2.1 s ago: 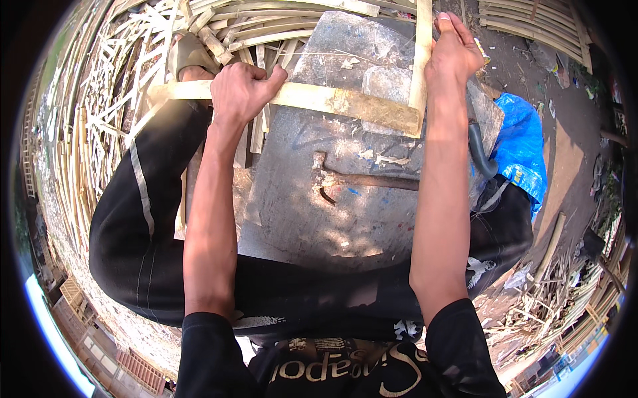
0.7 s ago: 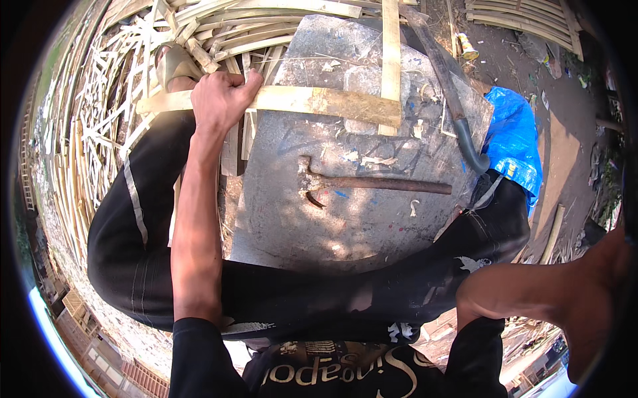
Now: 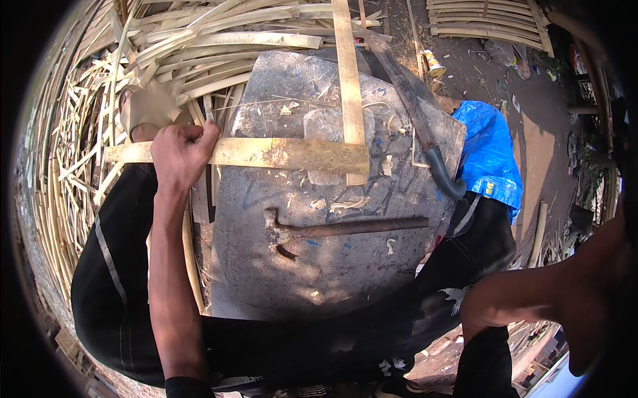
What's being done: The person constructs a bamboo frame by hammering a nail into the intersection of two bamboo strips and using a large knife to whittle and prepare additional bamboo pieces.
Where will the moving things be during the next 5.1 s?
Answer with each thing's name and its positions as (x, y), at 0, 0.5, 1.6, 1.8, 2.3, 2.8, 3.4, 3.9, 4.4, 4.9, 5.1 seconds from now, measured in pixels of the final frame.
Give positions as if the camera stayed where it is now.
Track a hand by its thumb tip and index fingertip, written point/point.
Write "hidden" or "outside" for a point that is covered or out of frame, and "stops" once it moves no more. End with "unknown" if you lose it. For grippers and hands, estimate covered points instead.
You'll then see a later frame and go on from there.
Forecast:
wide bamboo strip with a brown end: (239, 151) (230, 139) (231, 148) (226, 147) (231, 147) (233, 144) (222, 146) (229, 145) (217, 148) stops
narrow pale bamboo strip: (348, 80) (348, 80) (345, 45) (343, 40) (341, 37) (345, 49) (342, 49) (350, 69) stops
left hand: (205, 121)/(192, 142) (199, 110)/(184, 137) (206, 126)/(197, 143) (206, 123)/(198, 139) (211, 126)/(202, 140) (211, 122)/(201, 138) (283, 119)/(260, 114) (338, 140)/(327, 126) (336, 139)/(329, 124) (340, 140)/(327, 123) (343, 141)/(330, 121)

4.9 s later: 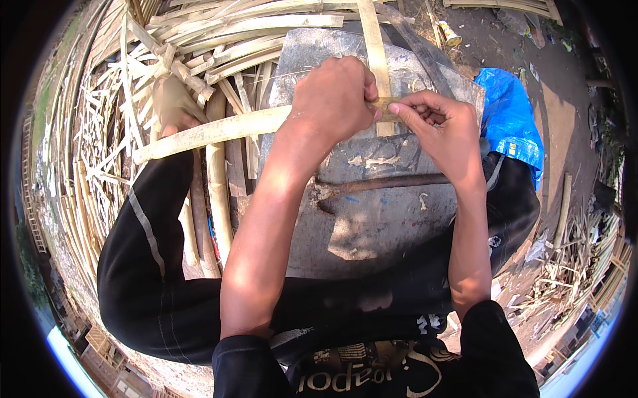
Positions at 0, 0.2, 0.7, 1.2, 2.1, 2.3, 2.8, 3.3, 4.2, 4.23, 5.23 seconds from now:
rusty claw hammer: (373, 184) (373, 184) (373, 184) (373, 184) (373, 184) (373, 184) (373, 184) (373, 184) (375, 185) (374, 185) (448, 147)
left hand: (373, 113)/(361, 99) (376, 113)/(363, 97) (378, 112)/(377, 96) (378, 114)/(376, 97) (378, 110)/(382, 97) (376, 107)/(379, 98) (375, 106)/(372, 97) (378, 111)/(378, 95) (389, 111)/(382, 102) stops
right hand: (403, 112)/(402, 104) (404, 110)/(403, 103) (405, 110)/(405, 107) (404, 109)/(402, 105) (394, 98)/(399, 91) (396, 95)/(401, 86) (379, 98)/(390, 102) (381, 96)/(388, 104) (414, 197)/(418, 181) (413, 197)/(417, 181) (473, 222)/(463, 243)

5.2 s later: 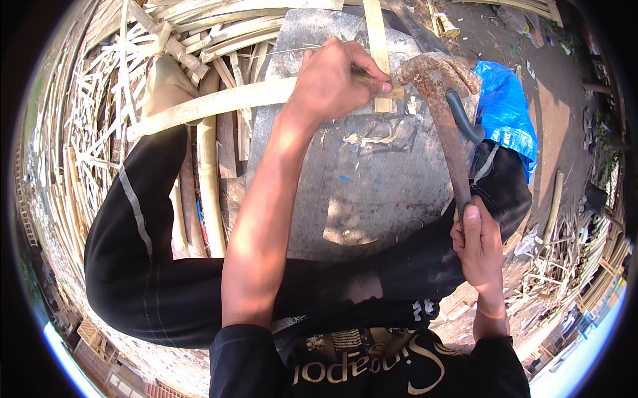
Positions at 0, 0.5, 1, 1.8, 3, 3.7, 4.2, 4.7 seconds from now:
rusty claw hammer: (446, 124) (438, 123) (470, 122) (490, 125) (430, 131) (432, 130) (434, 133) (521, 151)
left hand: (382, 87)/(376, 81) (384, 88)/(376, 81) (382, 89)/(376, 82) (382, 87)/(378, 79) (381, 88)/(373, 80) (386, 95)/(373, 78) (353, 63)/(328, 69) (348, 59)/(330, 70)
right hand: (469, 202)/(459, 224) (465, 202)/(455, 220) (470, 217)/(455, 230) (472, 224)/(455, 233) (458, 214)/(445, 223) (459, 214)/(439, 229) (447, 217)/(433, 231) (463, 229)/(444, 235)

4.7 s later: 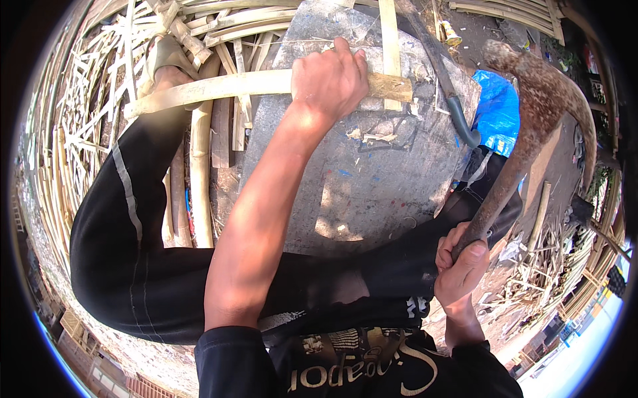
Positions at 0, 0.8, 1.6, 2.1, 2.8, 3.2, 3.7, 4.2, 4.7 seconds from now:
rusty claw hammer: (520, 154) (437, 142) (418, 158) (434, 154) (431, 124) (495, 133) (445, 133) (437, 141) (421, 138)
wide bamboo strip with a brown end: (267, 83) (262, 81) (270, 82) (270, 82) (268, 82) (269, 81) (267, 88) (268, 96) (268, 97)
right hand: (464, 226)/(443, 231) (438, 210)/(438, 217) (456, 183)/(468, 173) (475, 164)/(487, 147) (477, 154)/(489, 139) (471, 201)/(460, 202) (444, 204)/(430, 215) (435, 204)/(425, 217) (425, 206)/(420, 215)

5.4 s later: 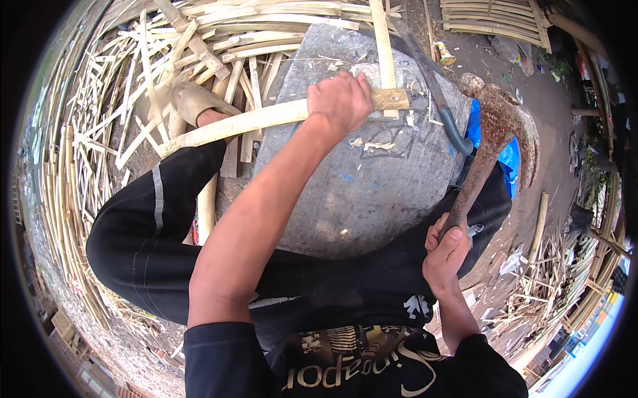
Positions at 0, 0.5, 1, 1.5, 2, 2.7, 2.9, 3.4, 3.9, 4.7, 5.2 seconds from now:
rusty claw hammer: (485, 157) (427, 80) (433, 90) (437, 91) (425, 99) (439, 106) (444, 126) (460, 166) (413, 150) (461, 188) (389, 172)
wide bamboo strip with a brown end: (281, 113) (279, 114) (283, 111) (270, 95) (282, 105) (278, 103) stops
narrow pale bamboo strip: (383, 42) (383, 42) (387, 26) (379, 46) (389, 46) (384, 43) (386, 45) (385, 48) (386, 50) (385, 46) (385, 44)
left hand: (361, 78)/(344, 90) (361, 79)/(344, 88) (236, 111)/(261, 106) (240, 70)/(257, 91) (240, 88)/(256, 109) (240, 83)/(254, 105) (238, 81)/(255, 102) (237, 83)/(254, 103) (239, 88)/(255, 106) (243, 84)/(258, 105) (245, 84)/(258, 104)
right hand: (450, 220)/(434, 226) (401, 102)/(407, 119) (401, 98)/(406, 106) (414, 90)/(415, 98) (399, 102)/(403, 118) (435, 117)/(423, 141) (444, 184)/(430, 210) (437, 231)/(426, 243) (416, 211)/(410, 223) (429, 228)/(436, 225) (425, 199)/(443, 198)

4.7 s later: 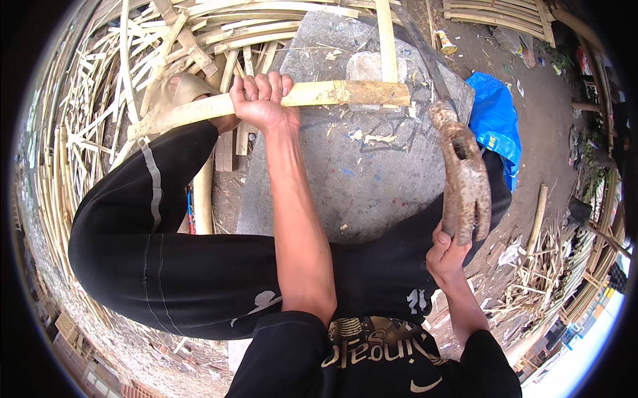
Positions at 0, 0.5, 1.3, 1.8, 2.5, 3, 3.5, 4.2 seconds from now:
rusty claw hammer: (464, 184) (389, 166) (409, 147) (429, 128) (406, 137) (401, 158) (446, 83) (429, 83)
left hand: (234, 78)/(250, 99) (235, 77)/(250, 99) (238, 76)/(251, 95) (237, 78)/(251, 96) (234, 77)/(244, 99) (232, 80)/(245, 99) (221, 76)/(232, 94) (215, 77)/(223, 99)
right hand: (431, 226)/(437, 222) (426, 195)/(445, 193) (441, 178)/(462, 184) (451, 169)/(468, 174) (432, 181)/(452, 182) (426, 191)/(441, 192) (422, 85)/(424, 115) (385, 96)/(403, 108)

